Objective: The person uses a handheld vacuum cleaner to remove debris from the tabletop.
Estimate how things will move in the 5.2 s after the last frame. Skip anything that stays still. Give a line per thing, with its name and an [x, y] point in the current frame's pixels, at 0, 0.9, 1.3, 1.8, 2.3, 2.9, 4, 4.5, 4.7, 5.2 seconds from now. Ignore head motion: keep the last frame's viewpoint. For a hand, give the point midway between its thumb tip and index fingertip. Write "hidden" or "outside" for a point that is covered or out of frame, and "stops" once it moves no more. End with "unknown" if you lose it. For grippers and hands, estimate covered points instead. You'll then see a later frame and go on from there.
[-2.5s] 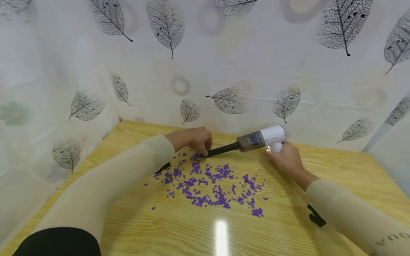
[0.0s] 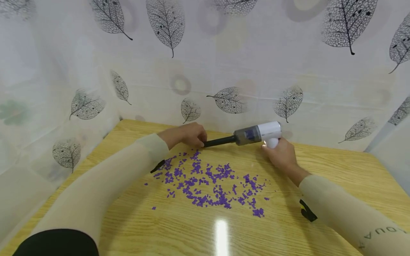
white handheld vacuum cleaner with black nozzle: [250, 135] [248, 136] [247, 136] [241, 136] [237, 137] [230, 138] [221, 138] [216, 139] [213, 139] [209, 140]
left hand: [204, 145] [203, 148] [202, 147] [196, 149] [192, 151] [184, 153] [173, 157] [169, 158] [167, 159] [162, 161]
right hand: [268, 145] [267, 144] [265, 145] [260, 143] [256, 145] [248, 144] [237, 144] [232, 143] [230, 143] [226, 143]

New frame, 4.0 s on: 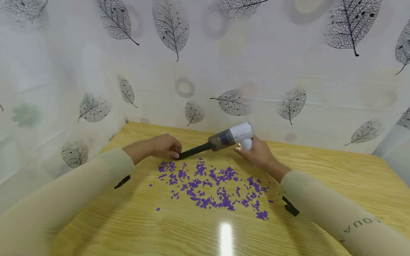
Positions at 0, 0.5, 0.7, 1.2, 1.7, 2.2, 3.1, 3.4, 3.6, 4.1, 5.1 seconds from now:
white handheld vacuum cleaner with black nozzle: [224, 139] [219, 140] [217, 140] [213, 141] [213, 141] [213, 140] [222, 137] [226, 136] [229, 135] [237, 136] [247, 137]
left hand: [178, 157] [173, 159] [171, 160] [167, 162] [165, 163] [166, 162] [177, 156] [181, 154] [184, 153] [192, 153] [201, 153]
right hand: [240, 145] [236, 144] [234, 144] [230, 144] [229, 144] [230, 144] [238, 142] [242, 142] [244, 142] [252, 141] [263, 145]

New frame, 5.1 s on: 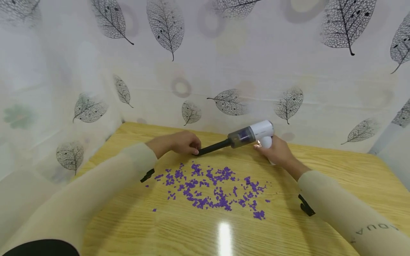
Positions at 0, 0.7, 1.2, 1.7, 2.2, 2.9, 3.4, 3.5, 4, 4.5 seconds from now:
white handheld vacuum cleaner with black nozzle: [244, 137] [246, 140] [245, 140] [250, 140] [256, 141] [263, 143] [269, 144] [269, 144] [277, 144] [280, 146]
left hand: [198, 154] [201, 160] [200, 161] [205, 162] [211, 163] [217, 165] [222, 165] [223, 165] [229, 163] [232, 165]
right hand: [260, 145] [262, 146] [261, 146] [266, 148] [272, 149] [279, 152] [285, 153] [285, 153] [293, 156] [296, 157]

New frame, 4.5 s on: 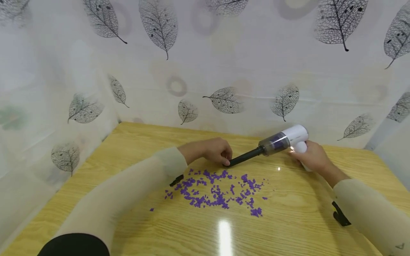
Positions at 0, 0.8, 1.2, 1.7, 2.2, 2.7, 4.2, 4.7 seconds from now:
white handheld vacuum cleaner with black nozzle: [277, 143] [275, 145] [277, 143] [270, 140] [266, 139] [274, 144] [291, 148] [295, 148]
left hand: [229, 164] [230, 169] [230, 165] [223, 160] [220, 158] [227, 166] [245, 171] [248, 170]
right hand: [293, 154] [292, 155] [292, 154] [286, 151] [283, 150] [290, 153] [307, 159] [311, 160]

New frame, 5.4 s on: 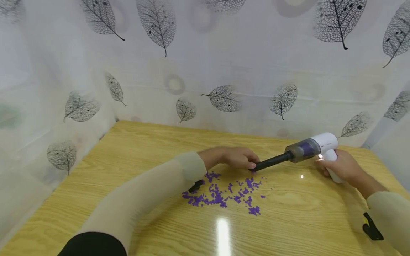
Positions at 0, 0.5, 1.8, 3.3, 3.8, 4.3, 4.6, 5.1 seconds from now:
white handheld vacuum cleaner with black nozzle: [306, 149] [311, 152] [334, 162] [320, 160] [316, 160] [310, 158] [307, 157] [303, 156]
left hand: [256, 169] [261, 171] [278, 180] [265, 178] [262, 180] [257, 178] [255, 178] [250, 177]
right hand: [320, 165] [327, 168] [352, 180] [338, 175] [335, 174] [328, 172] [325, 171] [320, 169]

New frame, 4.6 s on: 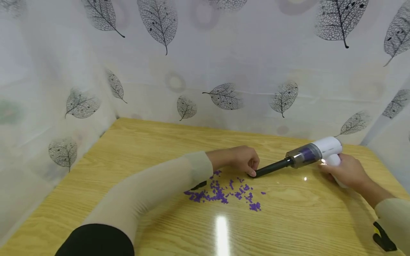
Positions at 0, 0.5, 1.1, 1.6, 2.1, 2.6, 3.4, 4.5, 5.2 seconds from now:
white handheld vacuum cleaner with black nozzle: [306, 154] [302, 153] [294, 151] [287, 149] [282, 149] [278, 148] [275, 148] [269, 147] [266, 147]
left hand: [254, 174] [250, 173] [242, 171] [236, 169] [230, 168] [226, 167] [223, 167] [217, 167] [214, 167]
right hand: [324, 168] [319, 166] [311, 163] [306, 161] [300, 160] [297, 159] [294, 159] [288, 159] [284, 157]

